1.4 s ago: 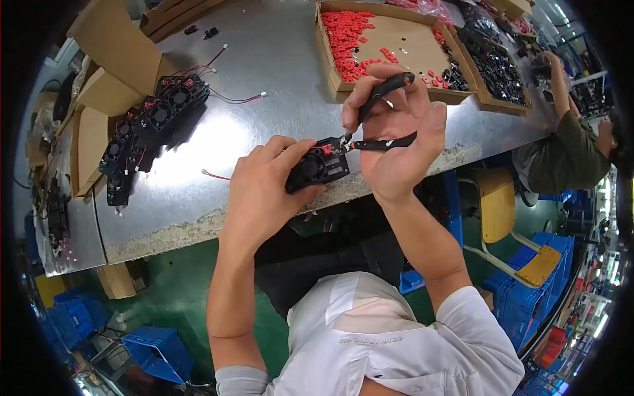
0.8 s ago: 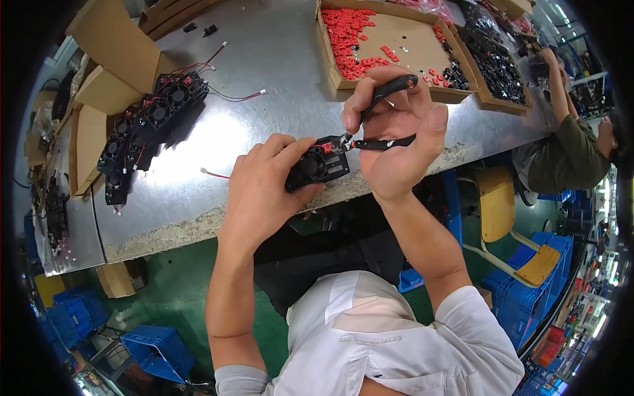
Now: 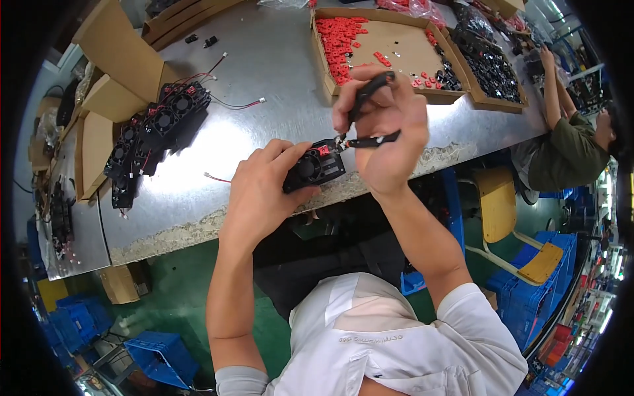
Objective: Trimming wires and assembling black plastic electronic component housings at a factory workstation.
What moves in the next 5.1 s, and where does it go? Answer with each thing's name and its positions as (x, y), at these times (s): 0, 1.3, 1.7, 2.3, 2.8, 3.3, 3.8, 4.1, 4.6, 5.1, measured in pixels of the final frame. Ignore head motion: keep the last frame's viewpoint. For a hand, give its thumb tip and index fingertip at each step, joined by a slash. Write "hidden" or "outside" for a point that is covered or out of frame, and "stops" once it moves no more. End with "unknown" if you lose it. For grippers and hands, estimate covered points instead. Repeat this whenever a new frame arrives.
black plastic fan housing with red clip: (309, 167) (310, 165) (307, 165) (309, 169) (305, 152) (300, 157) (311, 170) (311, 169) (299, 159) (294, 158)
black-handled wire cutters: (357, 125) (355, 130) (361, 134) (364, 137) (348, 162) (393, 100) (360, 115) (372, 113) (398, 118) (410, 125)
left hand: (308, 190)/(307, 145) (312, 190)/(309, 146) (306, 190)/(303, 143) (307, 193)/(305, 146) (289, 173)/(316, 138) (297, 184)/(309, 138) (308, 193)/(305, 148) (312, 191)/(307, 146) (301, 186)/(298, 140) (300, 187)/(298, 143)
right hand: (426, 93)/(348, 76) (429, 109)/(354, 86) (419, 120)/(355, 105) (429, 129)/(356, 112) (385, 205)/(336, 201) (470, 77)/(388, 66) (437, 84)/(351, 73) (451, 86)/(369, 71) (468, 99)/(394, 80) (468, 107)/(405, 87)

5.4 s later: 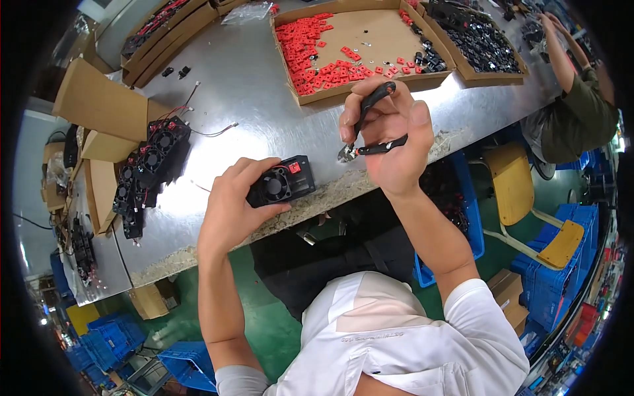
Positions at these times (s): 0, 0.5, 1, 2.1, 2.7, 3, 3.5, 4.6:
black-handled wire cutters: (367, 133) (354, 139) (350, 139) (352, 142) (335, 139) (337, 138) (331, 139) (275, 136)
right hand: (431, 100)/(355, 91) (398, 110)/(344, 99) (392, 113)/(341, 98) (390, 129)/(341, 102) (369, 105)/(324, 94) (373, 104)/(325, 92) (361, 100)/(316, 92) (304, 79)/(257, 84)

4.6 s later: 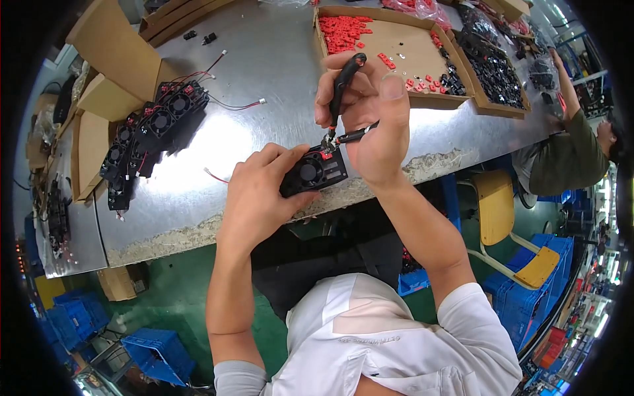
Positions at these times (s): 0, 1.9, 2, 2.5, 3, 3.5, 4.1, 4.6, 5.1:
black plastic fan housing with red clip: (308, 172) (309, 171) (310, 171) (310, 171) (310, 171) (310, 171) (305, 175) (293, 164) (286, 168)
black-handled wire cutters: (342, 119) (332, 120) (334, 119) (334, 120) (334, 118) (344, 120) (404, 140) stops
left hand: (313, 197)/(305, 151) (312, 197)/(306, 150) (313, 196)/(307, 149) (312, 197)/(306, 150) (314, 196)/(306, 149) (311, 196)/(307, 150) (302, 198)/(307, 151) (300, 193)/(297, 148) (293, 179)/(290, 155)
right hand: (400, 74)/(326, 63) (368, 85)/(314, 73) (372, 82)/(315, 69) (372, 78)/(317, 70) (368, 74)/(316, 67) (398, 71)/(330, 58) (359, 167)/(383, 95) (367, 173)/(378, 110) (352, 184)/(358, 127)

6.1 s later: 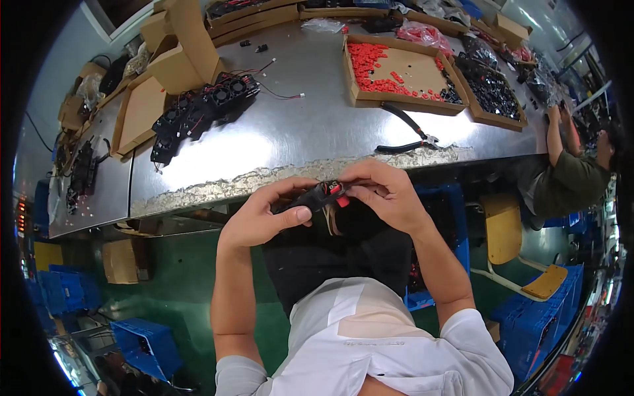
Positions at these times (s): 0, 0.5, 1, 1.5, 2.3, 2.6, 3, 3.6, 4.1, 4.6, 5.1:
black plastic fan housing with red clip: (313, 198) (321, 154) (317, 130) (317, 135) (313, 143) (314, 143) (319, 148) (322, 142) stops
black-handled wire cutters: (411, 136) (411, 136) (411, 136) (411, 136) (411, 136) (411, 136) (408, 136) (437, 107) (432, 114) (417, 115) (376, 105)
left hand: (310, 216)/(317, 187) (317, 166)/(329, 145) (320, 142)/(331, 123) (316, 149)/(328, 128) (322, 163)/(329, 132) (318, 168)/(327, 139) (315, 166)/(324, 133) (329, 159)/(328, 125) (329, 160)/(328, 126) (330, 161)/(332, 126) (326, 165)/(331, 128)
right hand: (356, 191)/(347, 178) (352, 160)/(351, 152) (350, 144)/(346, 130) (345, 153)/(344, 135) (353, 154)/(352, 140) (376, 156)/(382, 143) (393, 159)/(402, 117) (435, 86)/(446, 84) (452, 89)/(436, 77) (477, 98)/(428, 85) (441, 87)/(382, 79)

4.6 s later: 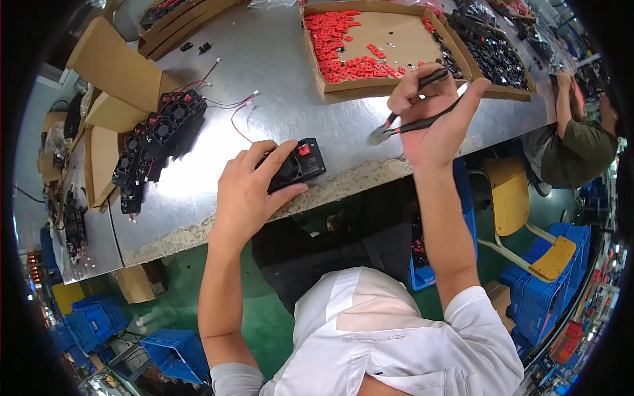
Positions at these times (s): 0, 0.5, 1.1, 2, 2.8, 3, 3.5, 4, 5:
black-handled wire cutters: (405, 115) (343, 118) (340, 116) (338, 119) (337, 117) (337, 117) (333, 119) (362, 121) (386, 158)
left hand: (300, 186)/(294, 144) (297, 192)/(294, 146) (299, 188)/(293, 145) (301, 188)/(295, 144) (300, 189)/(295, 144) (296, 190)/(293, 144) (299, 189)/(295, 145) (290, 184)/(294, 142) (283, 194)/(295, 148)
right hand: (490, 90)/(418, 72) (439, 81)/(346, 78) (432, 71)/(337, 72) (433, 78)/(328, 73) (427, 67)/(325, 69) (431, 67)/(327, 66) (425, 68)/(317, 69) (451, 71)/(368, 60) (449, 122)/(402, 117)

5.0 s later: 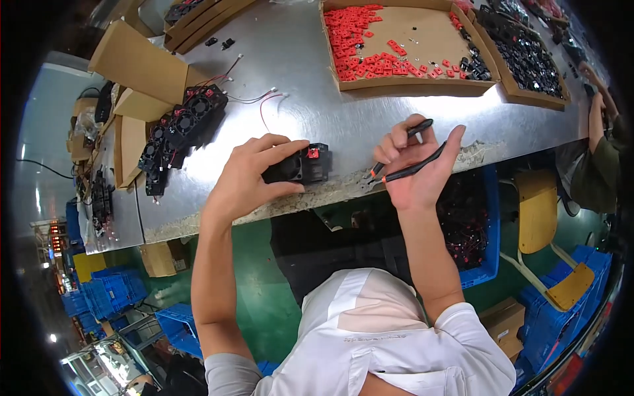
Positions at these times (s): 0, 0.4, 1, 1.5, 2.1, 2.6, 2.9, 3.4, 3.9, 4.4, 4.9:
black plastic fan housing with red clip: (291, 165) (302, 169) (305, 169) stops
black-handled wire cutters: (397, 161) (331, 122) (316, 127) (323, 121) (316, 124) (330, 125) (332, 125) (326, 126) (330, 124) (326, 124) (322, 124)
left hand: (292, 190)/(305, 146) (312, 193)/(306, 147) (310, 191)/(301, 146) (310, 189)/(306, 147) (308, 186)/(306, 145) stops
right hand: (467, 127)/(415, 119) (431, 56)/(334, 83) (394, 66)/(314, 96) (417, 60)/(325, 86) (375, 64)/(313, 94) (421, 72)/(324, 83) (421, 75)/(324, 83) (394, 75)/(315, 91) (412, 68)/(319, 78) (407, 68)/(314, 79) (400, 65)/(309, 78)

